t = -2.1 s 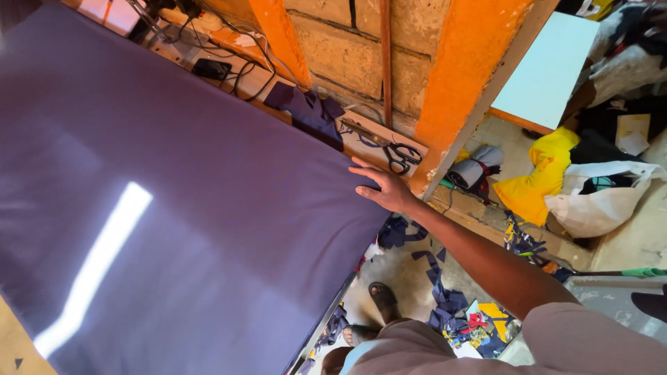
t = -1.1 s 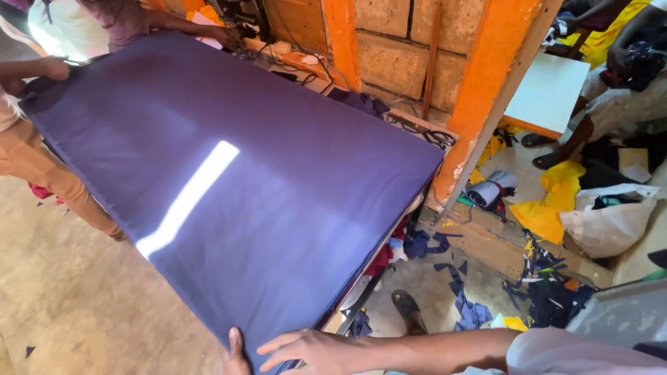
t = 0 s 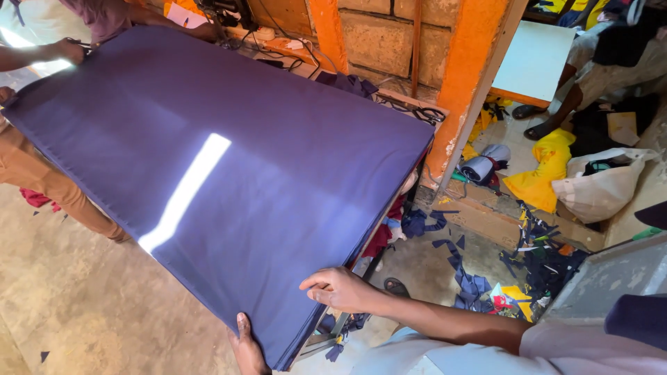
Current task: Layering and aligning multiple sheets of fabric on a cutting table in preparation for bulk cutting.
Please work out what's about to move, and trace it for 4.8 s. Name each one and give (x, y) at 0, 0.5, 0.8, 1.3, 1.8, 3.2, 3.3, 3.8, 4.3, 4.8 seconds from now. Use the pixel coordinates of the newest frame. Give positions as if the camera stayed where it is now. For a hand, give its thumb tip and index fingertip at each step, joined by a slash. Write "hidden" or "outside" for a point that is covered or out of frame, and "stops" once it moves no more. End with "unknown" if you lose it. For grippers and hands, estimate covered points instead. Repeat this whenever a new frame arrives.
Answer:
left hand: (239, 314)/(231, 314) (239, 315)/(230, 315) (239, 314)/(231, 315) (240, 314)/(232, 314) (242, 312)/(234, 308) (247, 297)/(239, 293) (241, 278)/(230, 292) (242, 294)/(229, 304) (243, 323)/(230, 325) outside
right hand: (310, 292)/(301, 288) (311, 283)/(302, 280) (313, 287)/(304, 284) (319, 292)/(309, 289) (322, 298)/(312, 295) (312, 261)/(292, 279) (325, 223)/(300, 248) unknown

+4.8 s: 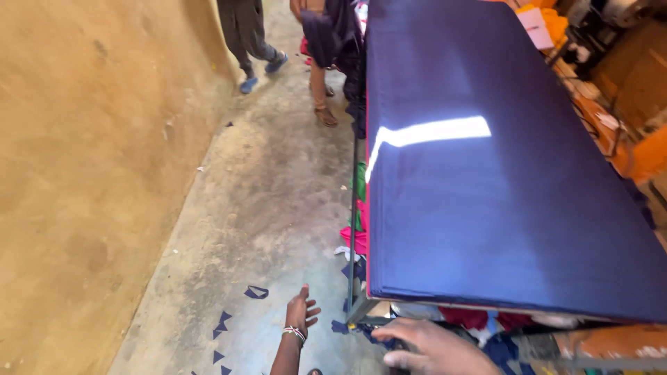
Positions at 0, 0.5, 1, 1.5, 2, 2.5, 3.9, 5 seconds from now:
navy blue fabric sheet: hidden (347, 176) (311, 220) (315, 229) (287, 231) (269, 235) (316, 225) (294, 213)
left hand: (305, 285)/(312, 293) (280, 189)/(284, 195) (306, 275)/(295, 278) (299, 323)/(297, 322) (255, 318)/(256, 321) (195, 301)/(187, 301) (281, 318)/(276, 317) (270, 303)/(278, 306)
right hand: (388, 359)/(376, 335) (387, 159)/(365, 165) (335, 277)/(335, 268) (315, 305)/(310, 293) (342, 356)/(337, 352) (383, 347)/(371, 339) (352, 329)/(349, 326) (306, 356)/(311, 364)

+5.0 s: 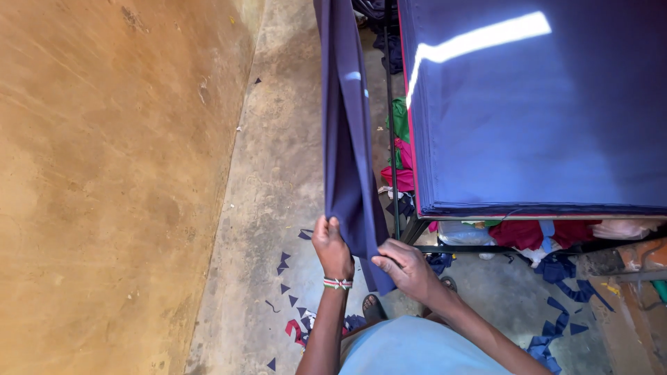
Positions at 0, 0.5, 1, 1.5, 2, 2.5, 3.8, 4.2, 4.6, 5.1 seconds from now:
navy blue fabric sheet: (347, 135) (358, 123) (353, 90) (358, 103) (374, 99) (383, 95) (329, 78) (172, 51) (222, 74) (424, 51)
left hand: (333, 222)/(341, 224) (377, 230)/(371, 234) (372, 224)/(371, 228) (367, 202)/(375, 202) (369, 201)/(381, 201) (377, 204)/(390, 203) (263, 41)/(248, 68) unknown
right hand: (374, 257)/(379, 264) (379, 251)/(383, 249) (377, 237)/(378, 235) (381, 216)/(377, 213) (382, 210)/(376, 207) (389, 207)/(382, 206) (384, 207)/(358, 219) (366, 227)/(369, 234) (416, 199)/(416, 205) (640, 152)/(641, 160)

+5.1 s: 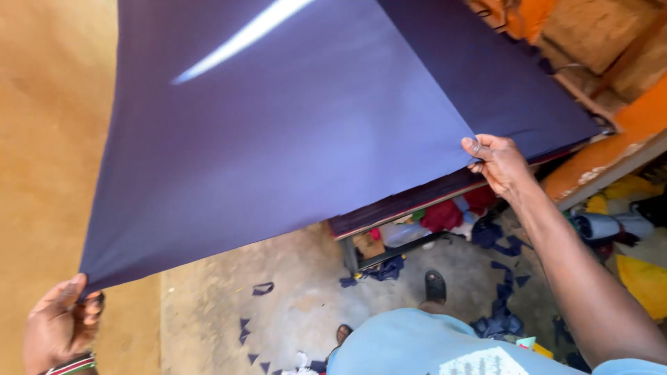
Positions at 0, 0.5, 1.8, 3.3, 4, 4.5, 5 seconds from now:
navy blue fabric sheet: (266, 109) (365, 78) (398, 118) (404, 85) stops
left hand: (80, 279)/(79, 288) (286, 213)/(286, 215) (332, 212)/(326, 216) (360, 186)/(347, 167) (359, 180)/(346, 161) (359, 174)/(346, 157) (363, 176)/(351, 157)
right hand: (467, 141)/(472, 146) (562, 110)/(567, 112) (587, 124)/(596, 123) (590, 130)/(595, 129) outside unknown

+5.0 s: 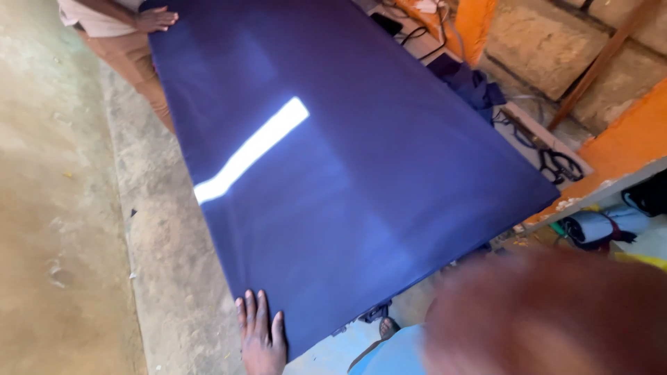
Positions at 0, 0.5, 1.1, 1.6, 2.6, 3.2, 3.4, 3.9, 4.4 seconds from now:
navy blue fabric sheet: (333, 146) (333, 146) (314, 108) (313, 109) (312, 114) (325, 143) (336, 122) (336, 127) (362, 145)
left hand: (279, 314)/(262, 293) (288, 307)/(271, 289) (287, 307)/(270, 289) (288, 312)/(273, 288) (290, 308)/(272, 285) (288, 305)/(275, 282) unknown

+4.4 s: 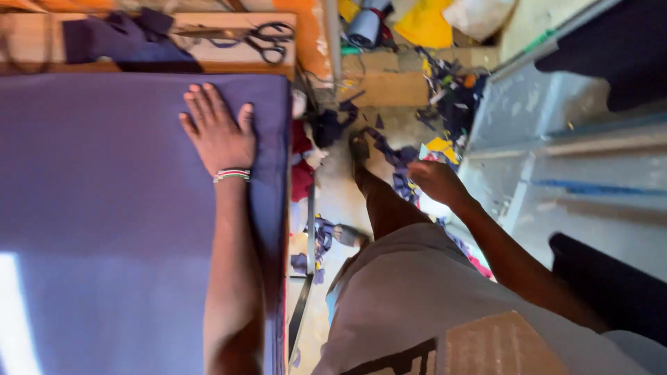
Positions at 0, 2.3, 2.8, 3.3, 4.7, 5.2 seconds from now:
yellow triangular fabric piece: (443, 149) (423, 152) (380, 107) (280, 99) (243, 84) (251, 76)
left hand: (251, 104)/(208, 85) (291, 112)/(277, 88) (288, 94)/(251, 71) (244, 115)/(226, 95) (196, 154)/(169, 164) (268, 92)/(228, 91)
right hand: (411, 175)/(407, 168) (423, 155)/(424, 157) (388, 107)/(392, 116) (269, 96)/(306, 90) (256, 75)/(252, 67) (267, 70)/(262, 61)

